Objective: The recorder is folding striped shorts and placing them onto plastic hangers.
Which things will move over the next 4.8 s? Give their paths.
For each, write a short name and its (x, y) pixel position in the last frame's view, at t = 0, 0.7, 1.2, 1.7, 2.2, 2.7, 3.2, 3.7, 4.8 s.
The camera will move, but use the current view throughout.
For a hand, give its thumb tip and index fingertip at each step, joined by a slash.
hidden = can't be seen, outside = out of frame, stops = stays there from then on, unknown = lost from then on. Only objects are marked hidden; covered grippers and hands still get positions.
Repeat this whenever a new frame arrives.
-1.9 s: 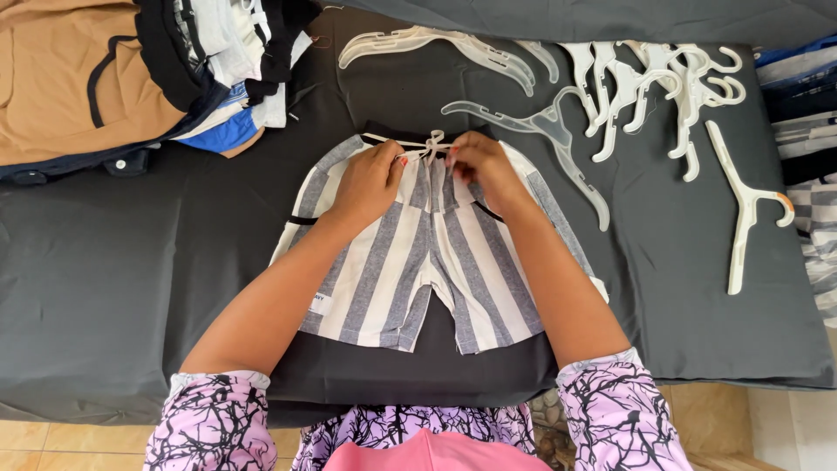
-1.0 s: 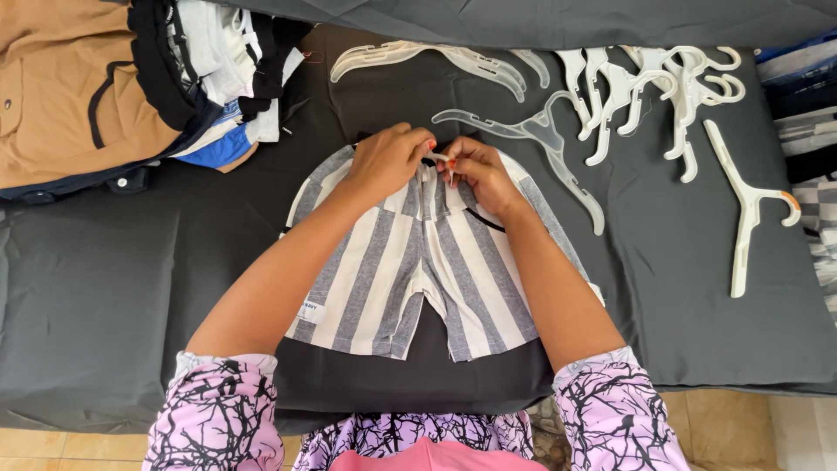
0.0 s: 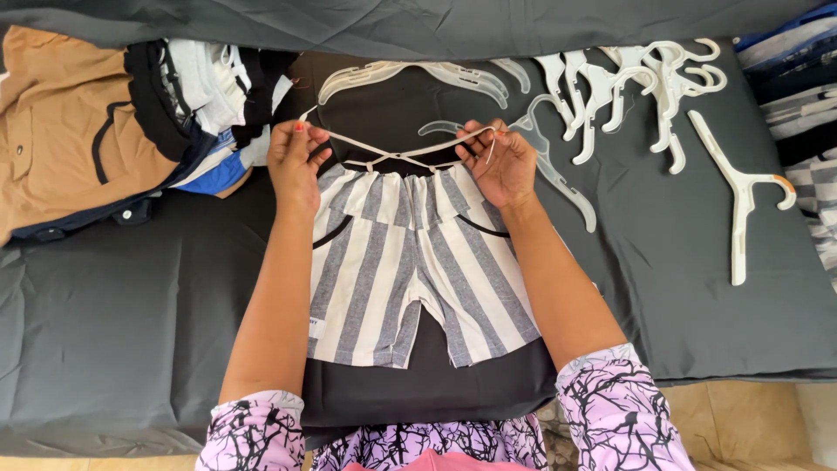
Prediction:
grey and white striped shorts: (417, 258) (410, 263) (415, 260) (412, 261) (401, 264) (402, 262) (409, 260) stops
left hand: (299, 121)/(304, 126) (396, 151)/(413, 127) (380, 178)/(377, 174) (366, 166)/(365, 164) (399, 195)/(399, 188) (439, 314)/(471, 315) (342, 180)/(353, 164) (369, 185)/(371, 183) (393, 188)/(390, 189)
right hand: (500, 135)/(494, 137) (434, 236)/(428, 245) (411, 178)/(410, 161) (438, 159)/(432, 130) (503, 224)/(480, 196) (465, 205)/(451, 202) (449, 176)/(445, 177) (428, 181)/(409, 174) (396, 198)/(393, 191)

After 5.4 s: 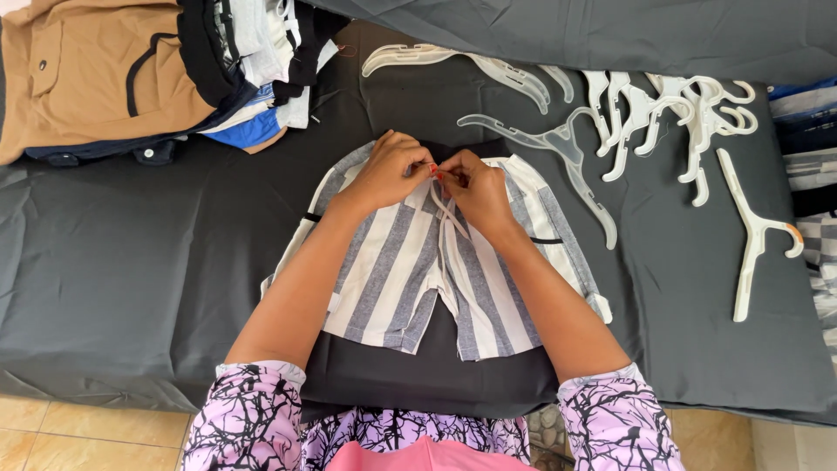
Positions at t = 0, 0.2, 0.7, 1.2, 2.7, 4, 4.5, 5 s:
left hand: (430, 169)/(427, 174) (434, 182)/(428, 173) (425, 166)/(431, 158) (415, 170)/(438, 162) (430, 142)/(435, 142) (384, 110)/(398, 91) (408, 141)/(409, 155) (428, 181)/(421, 182)
right hand: (442, 181)/(441, 173) (444, 174)/(440, 165) (443, 176)/(435, 160) (445, 173)/(439, 165) (441, 174)/(442, 161) (508, 178)/(496, 169) (513, 176)/(508, 178) (478, 175)/(479, 172)

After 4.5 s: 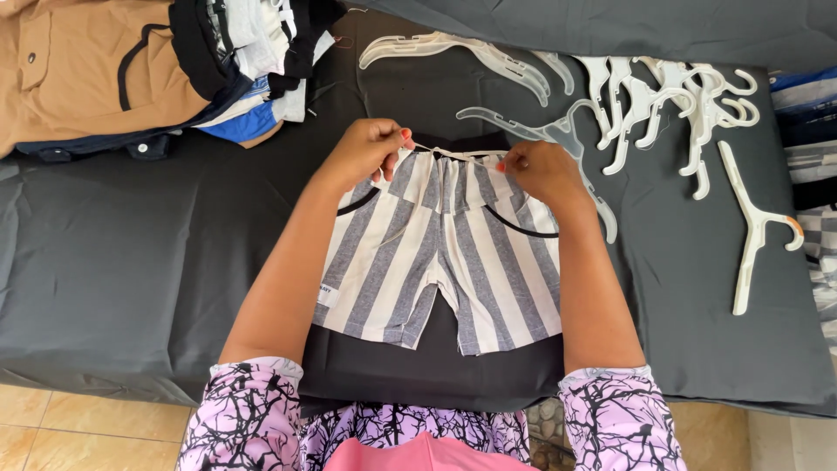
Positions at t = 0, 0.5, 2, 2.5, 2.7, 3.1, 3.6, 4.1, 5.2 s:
left hand: (406, 133)/(407, 147) (428, 174)/(420, 175) (401, 135)/(402, 140) (410, 133)/(406, 135) (430, 123)/(430, 130) (444, 143)/(439, 146) (438, 147)/(441, 145) (438, 154)/(436, 139) (434, 156)/(453, 140)
right hand: (514, 168)/(509, 171) (478, 168)/(479, 165) (493, 171)/(490, 166) (489, 137)/(490, 142) (484, 128)/(482, 139) (449, 155)/(456, 151) (453, 157)/(454, 150) (438, 163)/(442, 163) (449, 165)/(452, 166)

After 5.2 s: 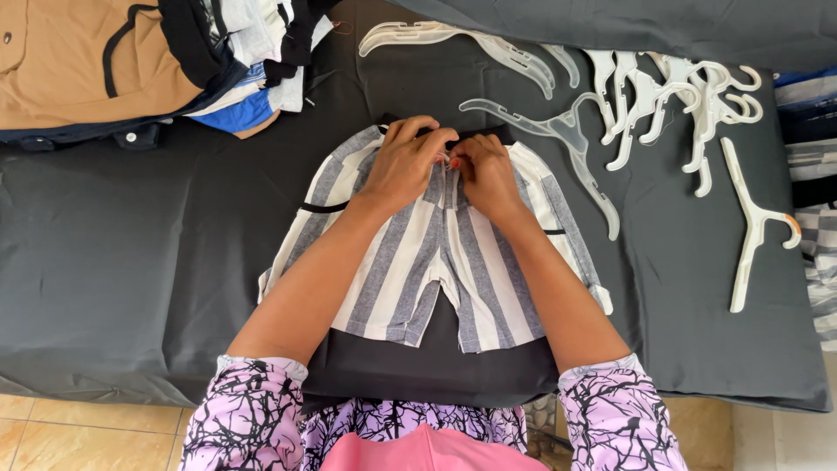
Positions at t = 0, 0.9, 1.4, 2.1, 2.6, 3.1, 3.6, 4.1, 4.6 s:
grey and white striped shorts: (441, 241) (441, 240) (439, 239) (439, 237) (439, 237) (441, 238) (456, 238) (471, 255) (475, 250)
translucent plastic hanger: (564, 127) (564, 127) (564, 127) (564, 127) (561, 126) (561, 112) (724, 81) (664, 124) (573, 130)
left hand: (436, 150)/(457, 134) (447, 165)/(437, 163) (411, 149)/(403, 152) (398, 132)/(390, 122) (400, 147)/(398, 115) (400, 142)/(400, 125) (423, 164)/(443, 155) (445, 207)/(470, 203) (427, 186)/(456, 170)
right hand: (451, 159)/(454, 160) (451, 160)/(452, 157) (477, 141)/(487, 133) (518, 124)/(510, 119) (542, 133)/(559, 119) (548, 134)/(586, 92) (719, 91)/(736, 82) (656, 127)/(672, 119) (570, 141)/(588, 118)

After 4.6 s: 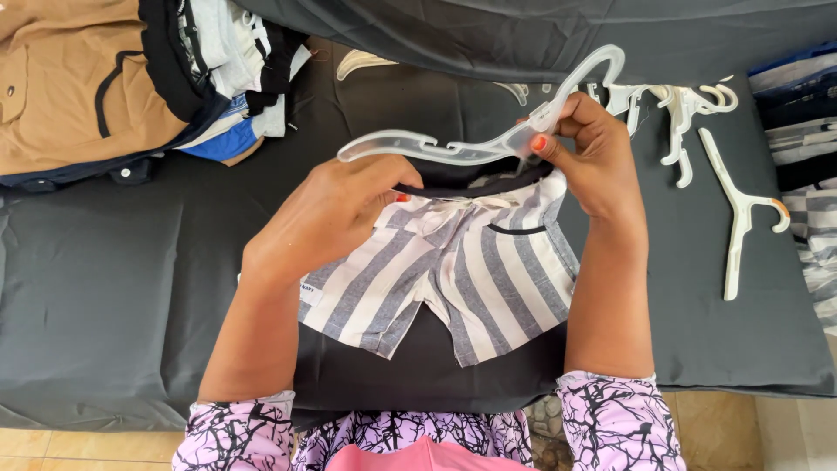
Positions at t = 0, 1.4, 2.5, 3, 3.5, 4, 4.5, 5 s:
grey and white striped shorts: (438, 258) (427, 257) (432, 225) (457, 209) (457, 208) (468, 174) (490, 187) (614, 204)
translucent plastic hanger: (530, 135) (479, 157) (460, 94) (499, 85) (516, 75) (542, 30) (635, 92) (774, 124)
left hand: (387, 201)/(412, 182) (386, 194)/(395, 168) (362, 130)/(366, 122) (371, 161)/(369, 109) (397, 156)/(371, 157) (412, 139)/(392, 139) (484, 176)/(472, 159) (563, 184)/(571, 132)
right hand: (530, 145)/(545, 122) (486, 159)/(497, 156) (509, 155)/(527, 132) (550, 130)/(571, 120) (566, 112)/(583, 106) (569, 160)/(550, 105) (553, 158)/(564, 99) (704, 167)/(710, 121)

